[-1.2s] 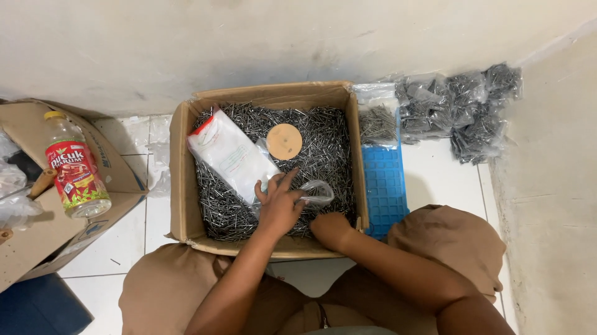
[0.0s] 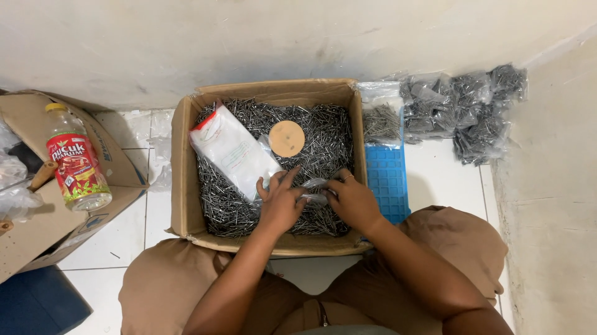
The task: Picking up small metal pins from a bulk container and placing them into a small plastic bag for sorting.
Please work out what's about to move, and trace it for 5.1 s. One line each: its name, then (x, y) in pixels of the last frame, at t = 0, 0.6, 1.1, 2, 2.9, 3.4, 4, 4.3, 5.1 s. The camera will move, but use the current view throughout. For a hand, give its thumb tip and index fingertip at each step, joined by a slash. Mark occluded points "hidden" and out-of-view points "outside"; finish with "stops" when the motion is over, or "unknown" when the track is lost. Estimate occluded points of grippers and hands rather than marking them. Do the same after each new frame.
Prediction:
small clear plastic bag: (315, 192) (316, 191) (319, 193) (320, 188) (320, 192) (316, 198) (319, 207) (320, 204) (321, 202)
left hand: (305, 200)/(305, 195) (304, 200)/(305, 195) (311, 202)/(313, 193) (305, 189)/(313, 187) (309, 196)/(311, 202) (301, 202)/(311, 202) (311, 219)/(311, 219) (310, 216)/(306, 214) (306, 214)/(302, 208)
right hand: (329, 193)/(326, 190) (330, 193)/(327, 189) (332, 194)/(325, 191) (326, 189)/(323, 164) (336, 185)/(328, 189) (323, 198)/(319, 184) (329, 209)/(322, 196) (325, 204)/(317, 189) (337, 194)/(330, 185)

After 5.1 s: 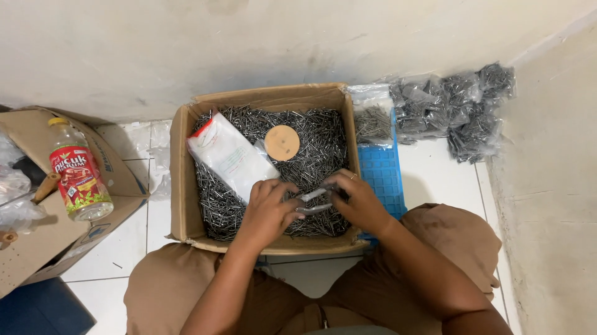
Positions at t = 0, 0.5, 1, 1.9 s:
left hand: (302, 214)/(298, 207) (298, 200)/(296, 200) (293, 191)/(297, 192) (301, 189)/(306, 185)
right hand: (331, 192)/(324, 184) (337, 193)/(330, 184) (337, 195)/(324, 191) (346, 177)/(346, 174)

